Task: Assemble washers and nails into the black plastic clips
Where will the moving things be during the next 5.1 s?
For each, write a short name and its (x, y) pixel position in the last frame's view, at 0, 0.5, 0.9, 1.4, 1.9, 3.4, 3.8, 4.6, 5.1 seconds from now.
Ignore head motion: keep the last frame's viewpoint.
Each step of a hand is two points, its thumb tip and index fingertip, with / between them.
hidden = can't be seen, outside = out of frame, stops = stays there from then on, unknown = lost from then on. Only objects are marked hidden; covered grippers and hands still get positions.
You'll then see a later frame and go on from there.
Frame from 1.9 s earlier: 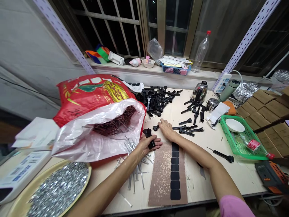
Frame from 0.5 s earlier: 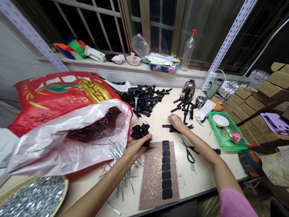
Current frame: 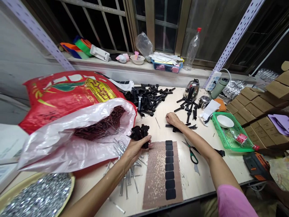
bunch of black plastic clips: (140, 134) (136, 138) (128, 143) (101, 159) (83, 175) (105, 160) (99, 162) (119, 155) (117, 155)
black plastic clip: (171, 126) (168, 130) (166, 120) hidden hidden hidden hidden hidden hidden
long silver nail: hidden hidden hidden hidden (137, 139) hidden (145, 119) (121, 145) hidden
left hand: (153, 136)/(148, 135) (151, 141)/(145, 141) (146, 145)/(143, 142) (120, 165)/(115, 155) (109, 168)/(101, 165) (120, 158)/(120, 154) (116, 161)/(116, 155) (129, 156)/(127, 153) (127, 153)/(125, 150)
right hand: (169, 118)/(166, 119) (168, 129)/(165, 132) (168, 123)/(166, 121) (128, 153)/(125, 153) (146, 139)/(142, 137) (143, 135)/(143, 134) (143, 127)/(142, 120) (121, 145)/(118, 145) (134, 138)/(131, 139)

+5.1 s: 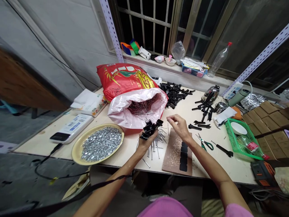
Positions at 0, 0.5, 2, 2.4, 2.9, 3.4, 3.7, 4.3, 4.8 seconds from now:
bunch of black plastic clips: (151, 128) (153, 131) hidden (156, 125) (153, 124) (146, 119) (148, 120) (156, 122) (151, 116)
long silver nail: (168, 128) hidden (163, 120) (163, 112) hidden hidden hidden hidden hidden
right hand: (167, 119)/(164, 119) (169, 120)/(169, 122) (165, 121)/(164, 122) (163, 112)/(165, 108) (162, 114)/(160, 113) (165, 124)/(162, 125) (175, 115)/(170, 109) (157, 113)/(155, 112) (166, 113)/(165, 111)

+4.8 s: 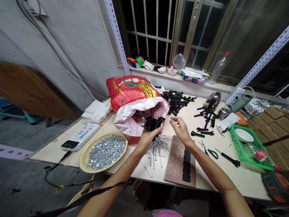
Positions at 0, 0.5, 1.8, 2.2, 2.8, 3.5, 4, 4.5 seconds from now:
bunch of black plastic clips: (153, 124) (161, 124) (159, 133) (162, 137) (166, 142) stops
left hand: (163, 128)/(161, 128) (163, 122)/(162, 123) (164, 128)/(163, 132) (169, 139)/(165, 137) (170, 142)/(170, 143) (101, 151)/(105, 151) (113, 146)/(113, 150) (111, 141)/(110, 144)
right hand: (167, 121)/(166, 119) (161, 126)/(161, 122) (157, 133)/(158, 134) unknown

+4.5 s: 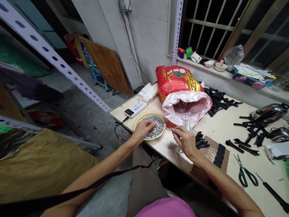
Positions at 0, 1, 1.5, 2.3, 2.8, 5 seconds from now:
long silver nail: (169, 128) (172, 129) (175, 130) (187, 134) (208, 144) hidden
small silver washers: (153, 125) (167, 127) (171, 129) (183, 134) (207, 143) hidden
left hand: (158, 123)/(155, 125) (171, 128)/(168, 126) (175, 130)/(172, 129) (188, 134)/(183, 133) (213, 145)/(205, 142) (200, 165)/(208, 158)
right hand: (174, 132)/(169, 130) (177, 132)/(176, 132) (179, 132)/(178, 133) (188, 135)/(188, 136) (208, 145)/(205, 146) (220, 167)/(215, 171)

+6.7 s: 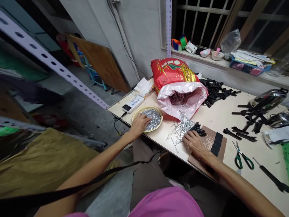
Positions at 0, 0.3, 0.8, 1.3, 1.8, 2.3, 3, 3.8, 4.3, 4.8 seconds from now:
long silver nail: hidden hidden (171, 123) (159, 116) (165, 117) (173, 120) (175, 121) (174, 122) (178, 124) (185, 125)
small silver washers: hidden hidden (152, 116) (154, 117) (161, 117) (168, 119) (170, 120) (170, 121) (174, 123) (182, 124)
left hand: (151, 120)/(152, 120) (153, 119)/(154, 120) (154, 117)/(154, 121) (157, 113)/(156, 116) (164, 115)/(163, 117) (171, 117)/(169, 118) (173, 118)/(172, 120) (173, 119)/(171, 121) (177, 122)/(175, 122) (185, 123)/(182, 123)
right hand: (187, 138)/(183, 139) (186, 137)/(180, 136) (176, 125)/(171, 123) (165, 121)/(159, 117) (170, 121)/(164, 118) (176, 122)/(174, 122) (177, 124)/(177, 124) (175, 123)/(176, 126) (179, 125)/(178, 127) (188, 126)/(186, 129)

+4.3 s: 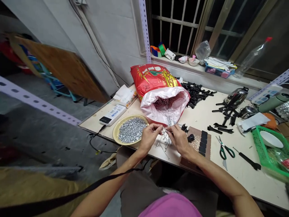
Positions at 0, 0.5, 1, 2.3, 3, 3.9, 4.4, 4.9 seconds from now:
black plastic clip: (191, 138) (191, 138) hidden hidden hidden (185, 142) (185, 141) (187, 141)
long silver nail: (165, 128) (172, 128) (175, 132) (180, 131) (184, 126) (193, 136) (193, 135) hidden
small silver washers: (161, 128) (169, 128) (173, 131) (179, 131) hidden hidden hidden hidden
left hand: (164, 126)/(162, 127) (171, 127)/(169, 127) (177, 131)/(174, 130) (183, 132)/(179, 130) (191, 132)/(188, 131) (193, 140)/(192, 141) (188, 140)/(190, 138) (193, 139)/(192, 139)
right hand: (166, 130)/(166, 132) (175, 129)/(173, 132) (177, 133)/(177, 135) (183, 133)/(182, 135) (186, 124)/(184, 126) (198, 136)/(191, 135) (195, 135)/(191, 135) (201, 134)/(197, 134)

